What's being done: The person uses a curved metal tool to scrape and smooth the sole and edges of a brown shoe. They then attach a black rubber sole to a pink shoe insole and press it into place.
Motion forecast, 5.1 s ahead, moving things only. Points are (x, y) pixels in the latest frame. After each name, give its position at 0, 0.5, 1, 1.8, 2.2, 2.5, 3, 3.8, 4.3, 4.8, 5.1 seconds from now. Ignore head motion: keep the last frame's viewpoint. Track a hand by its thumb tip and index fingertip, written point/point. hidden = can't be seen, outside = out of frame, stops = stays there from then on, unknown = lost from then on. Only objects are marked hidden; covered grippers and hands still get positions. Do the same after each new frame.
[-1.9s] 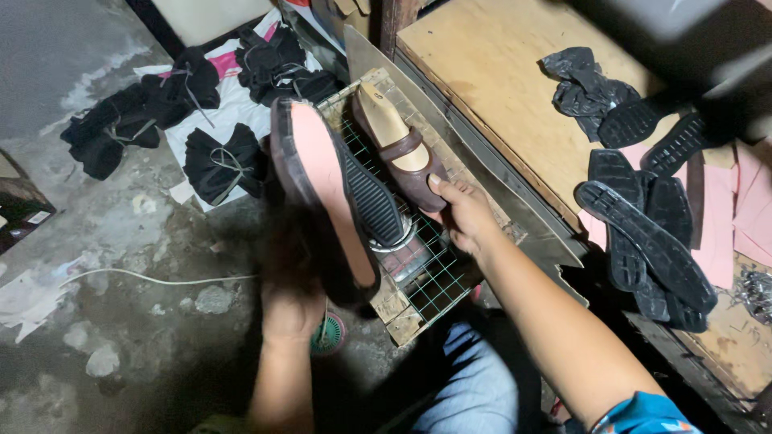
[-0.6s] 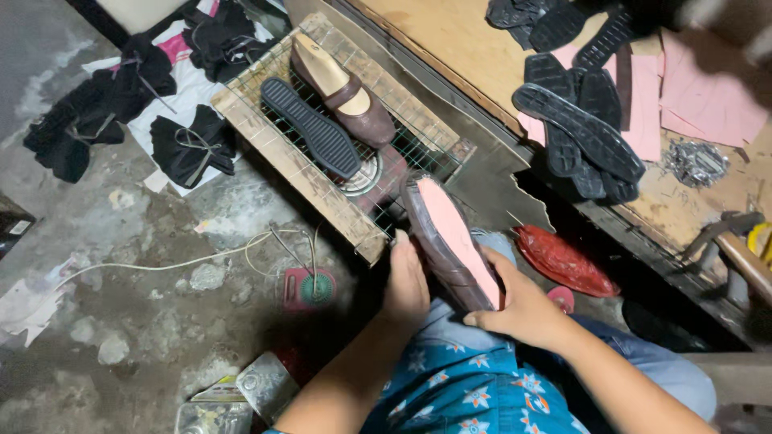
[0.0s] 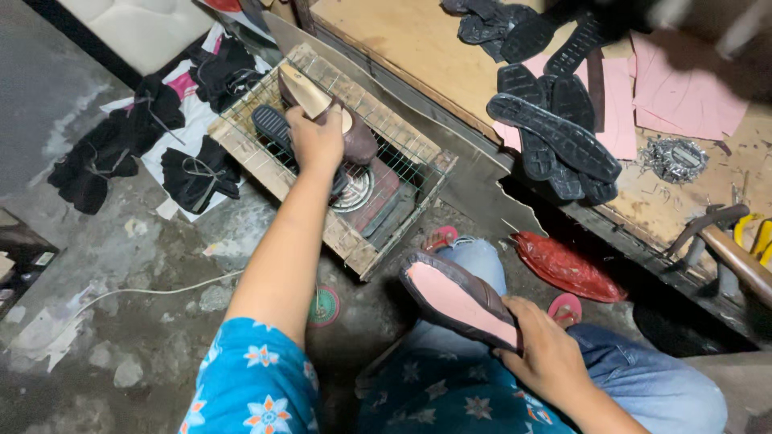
brown shoe with pink insole bottom: (461, 301) (485, 299) (488, 295) (458, 243) (436, 247) (440, 248) (514, 270) (556, 319) (550, 317) stops
black ribbed rubber sole: (577, 46) (577, 46) (577, 46) (577, 46) (577, 46) (577, 46) (577, 46) (577, 46) (582, 47) (584, 34) (564, 200)
left hand: (340, 103)/(306, 106) (330, 84)/(294, 95) (349, 85)/(295, 97) (415, 205)/(430, 181) (378, 206)/(396, 192) (388, 206)/(404, 189) (438, 232)/(452, 214) (489, 210)/(490, 209) (589, 71)/(572, 57) (603, 52)/(601, 41) (569, 221)/(578, 200)
right hand: (501, 355)/(509, 301) (513, 349)/(520, 292) (513, 349)/(514, 298) (486, 316)/(500, 251) (507, 276)/(492, 269) (500, 286)/(495, 274) (559, 328)/(575, 279) (596, 367)/(598, 325) (645, 323)/(612, 313) (615, 312)/(598, 299) (666, 232)/(616, 215)

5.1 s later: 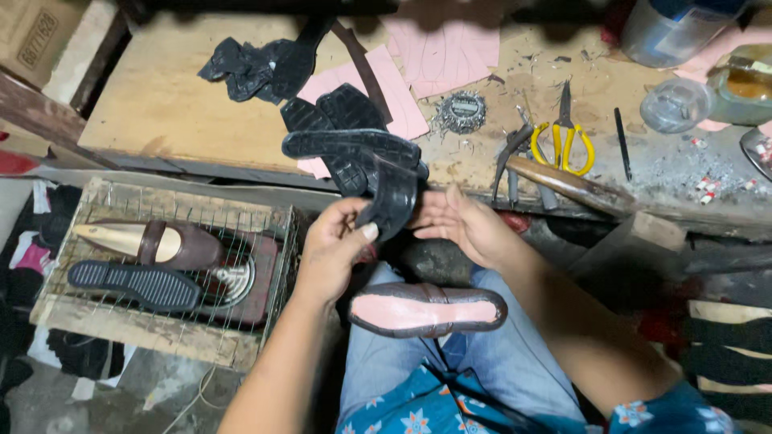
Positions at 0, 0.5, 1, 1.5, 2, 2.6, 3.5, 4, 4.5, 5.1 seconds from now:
brown shoe with pink insole bottom: (427, 310) (427, 310) (427, 310) (427, 310) (427, 310) (427, 310) (427, 310) (427, 310) (427, 310) (408, 302)
black ribbed rubber sole: (134, 286) (134, 286) (134, 286) (134, 286) (134, 286) (134, 286) (63, 366) (357, 380) stops
black ribbed rubber sole: (391, 195) (361, 246) (342, 284) (335, 296) (336, 310) (225, 304) (201, 277) (290, 223) (230, 332) (121, 285)
left hand: (373, 230)/(371, 207) (295, 280)/(295, 260) (270, 298)/(235, 268) (256, 308)/(230, 281) (298, 344)/(271, 299) (226, 306)/(233, 284) outside/(29, 388) (286, 378)/(320, 371) (277, 365)/(271, 339) (135, 272)/(121, 270)
right hand: (452, 195)/(416, 197) (432, 224)/(421, 209) (440, 275)/(429, 273) (430, 284)/(418, 265) (405, 278)/(394, 263) (309, 317)/(295, 287) (294, 227)/(280, 219) (346, 195)/(329, 188) (335, 355)/(305, 324) (441, 324)/(430, 277)

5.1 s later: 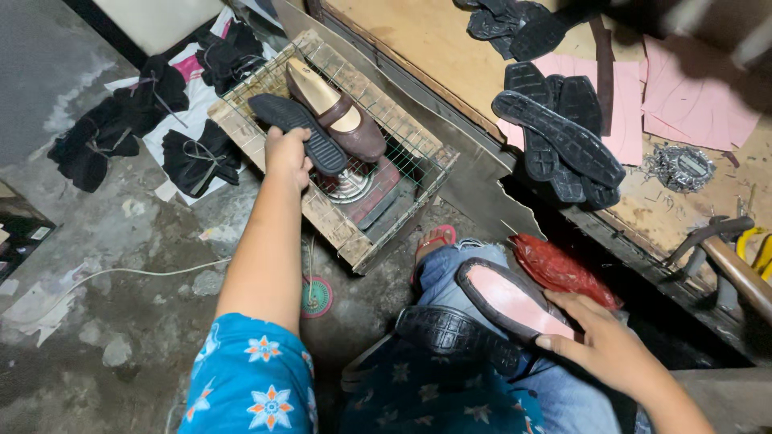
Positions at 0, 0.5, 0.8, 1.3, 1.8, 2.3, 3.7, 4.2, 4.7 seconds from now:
brown shoe with pink insole bottom: (516, 304) (516, 305) (520, 308) (555, 302) (501, 257) (485, 264) (501, 287) stops
black ribbed rubber sole: (461, 338) (461, 338) (461, 338) (482, 346) (469, 347) (661, 354) (502, 309) stops
left hand: (310, 129)/(299, 121) (319, 141)/(290, 130) (378, 187)/(367, 176) (521, 263)/(512, 251) (500, 231)/(494, 193) (465, 232)/(479, 187) (511, 284)/(513, 231) (509, 278)/(512, 232) (504, 274)/(507, 233)
right hand: (543, 343)/(550, 297) (540, 357)/(551, 285) (549, 360)/(558, 294) (493, 381)/(501, 348) (488, 380)/(486, 361) (703, 352)/(620, 305) (504, 310)/(493, 292) stops

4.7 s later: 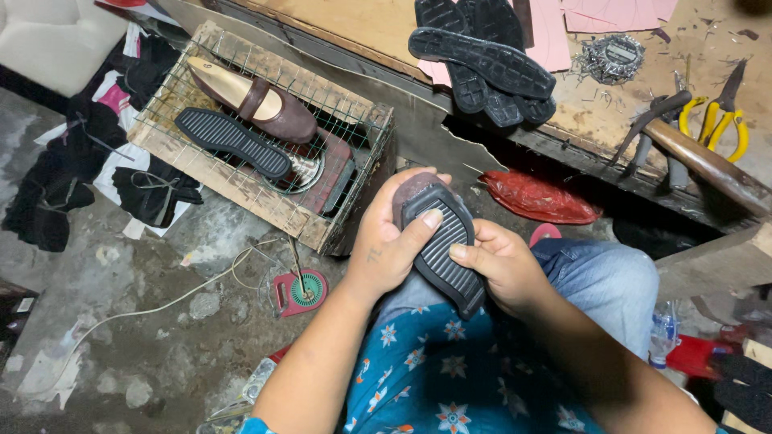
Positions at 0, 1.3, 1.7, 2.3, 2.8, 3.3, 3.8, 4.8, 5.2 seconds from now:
brown shoe with pink insole bottom: (429, 227) (395, 212) (389, 210) (502, 243) (545, 275) (554, 281) (514, 278) (484, 279) (488, 281)
black ribbed rubber sole: (445, 250) (399, 196) (391, 197) (503, 237) (542, 301) (549, 307) (522, 318) (495, 306) (496, 314)
left hand: (436, 215)/(433, 173) (342, 149)/(353, 155) (367, 178)/(356, 162) (444, 228)/(438, 209) (476, 311)/(486, 263) (519, 317)/(514, 271) (495, 253)/(503, 213) (492, 218)/(517, 229) (518, 301)/(517, 239)
right hand: (458, 249)/(445, 237) (443, 262)/(445, 212) (435, 262)/(438, 209) (572, 276)/(580, 219) (598, 315)/(609, 278) (594, 320)/(621, 283) (549, 309)/(551, 286) (513, 293)/(519, 265) (512, 301)/(521, 275)

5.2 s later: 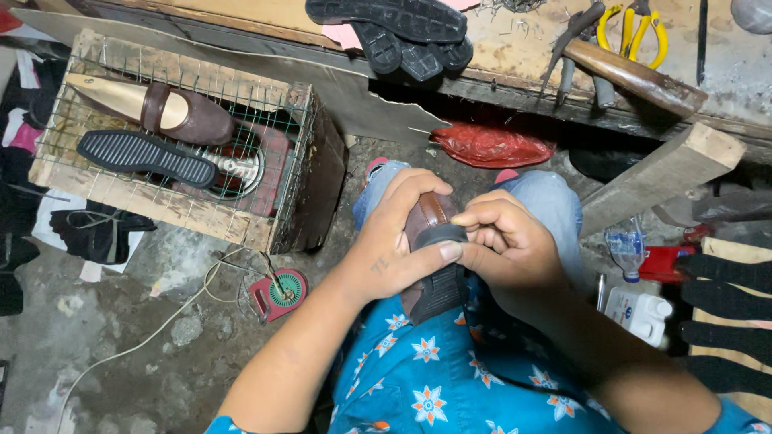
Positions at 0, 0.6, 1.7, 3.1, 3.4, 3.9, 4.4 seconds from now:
brown shoe with pink insole bottom: (426, 241) (412, 221) (461, 221) (460, 222) (460, 226) (461, 218) (463, 216)
black ribbed rubber sole: (439, 272) (432, 232) (463, 235) (462, 237) (463, 241) (461, 233) (461, 232)
left hand: (454, 255)/(443, 192) (425, 242)/(410, 193) (400, 237)/(395, 214) (398, 237)/(395, 213) (413, 243)/(402, 212) (419, 233)/(401, 214) (437, 231)/(444, 204)
right hand: (457, 255)/(460, 227) (433, 235)/(420, 194) (419, 250)/(416, 200) (451, 238)/(454, 216) (439, 239)/(444, 229) (441, 234)/(448, 194) (464, 236)/(465, 215)

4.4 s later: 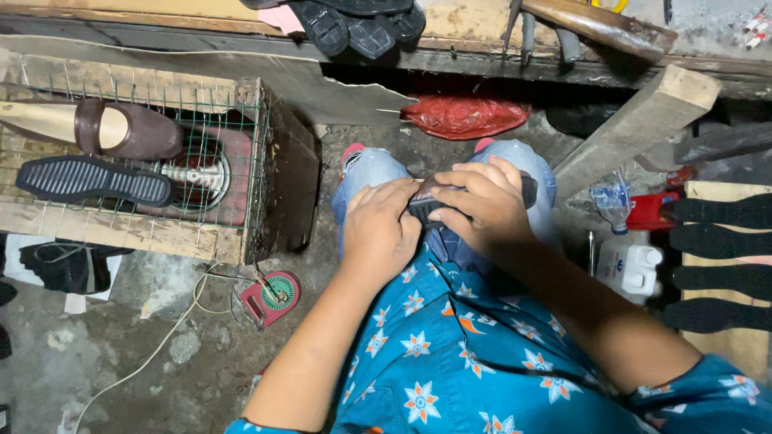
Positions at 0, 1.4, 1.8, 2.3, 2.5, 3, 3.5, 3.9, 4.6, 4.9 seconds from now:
brown shoe with pink insole bottom: (437, 197) (449, 193) (447, 197) (457, 194) (456, 195) (458, 204) (461, 204) (457, 204) (454, 214) (461, 213)
black ribbed rubber sole: (437, 213) (453, 214) (453, 218) (463, 217) (462, 217) (465, 218) (469, 221) (469, 218) (463, 226) (467, 227)
left hand: (411, 216)/(415, 186) (436, 216)/(430, 184) (447, 220)/(432, 190) (449, 215)/(433, 194) (450, 217)/(434, 199) (470, 229)/(469, 188) (473, 228)/(470, 193) (492, 233)/(483, 195) (501, 236)/(490, 203) (514, 236)/(501, 199)
right hand: (441, 217)/(439, 195) (468, 212)/(470, 193) (463, 212)/(469, 199) (479, 215)/(484, 194) (475, 212)/(485, 197) (477, 219)/(487, 193) (485, 214)/(494, 205) (494, 217)/(502, 194) (499, 222)/(517, 201) (515, 227)/(523, 208)

